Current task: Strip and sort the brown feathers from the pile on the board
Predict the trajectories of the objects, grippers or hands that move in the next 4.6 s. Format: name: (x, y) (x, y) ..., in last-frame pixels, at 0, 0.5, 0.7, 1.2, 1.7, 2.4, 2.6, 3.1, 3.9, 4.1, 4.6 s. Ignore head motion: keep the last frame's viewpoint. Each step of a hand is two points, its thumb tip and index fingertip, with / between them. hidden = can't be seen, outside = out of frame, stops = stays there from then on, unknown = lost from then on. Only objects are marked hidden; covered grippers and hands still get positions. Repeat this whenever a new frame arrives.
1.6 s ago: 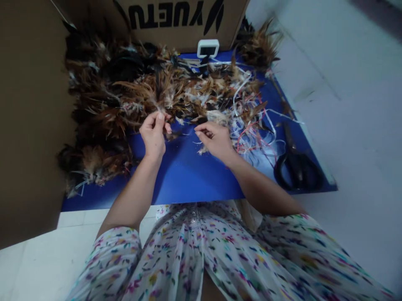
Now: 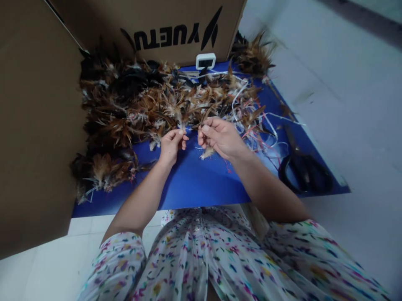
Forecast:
small bunch of brown feathers: (180, 119) (192, 122) (193, 124) (194, 125) (196, 126) (197, 127) (200, 132) (207, 136) (205, 131) (203, 130) (200, 130)
left hand: (187, 127)/(185, 133) (195, 132)/(192, 139) (197, 133)/(194, 140) (197, 134)/(195, 141) (197, 135)/(195, 141) (197, 136)/(194, 141) (199, 142)/(195, 147) (200, 154)/(196, 158) (201, 141)/(197, 145) stops
right hand: (201, 127)/(202, 129) (199, 128)/(201, 132) (197, 130)/(201, 132) (197, 132)/(200, 130) (197, 133)/(198, 133) (193, 140)/(195, 136) (197, 144)/(197, 141) (199, 155)/(202, 151) (197, 140)/(199, 142) (196, 138)/(199, 143) (193, 137)/(200, 143)

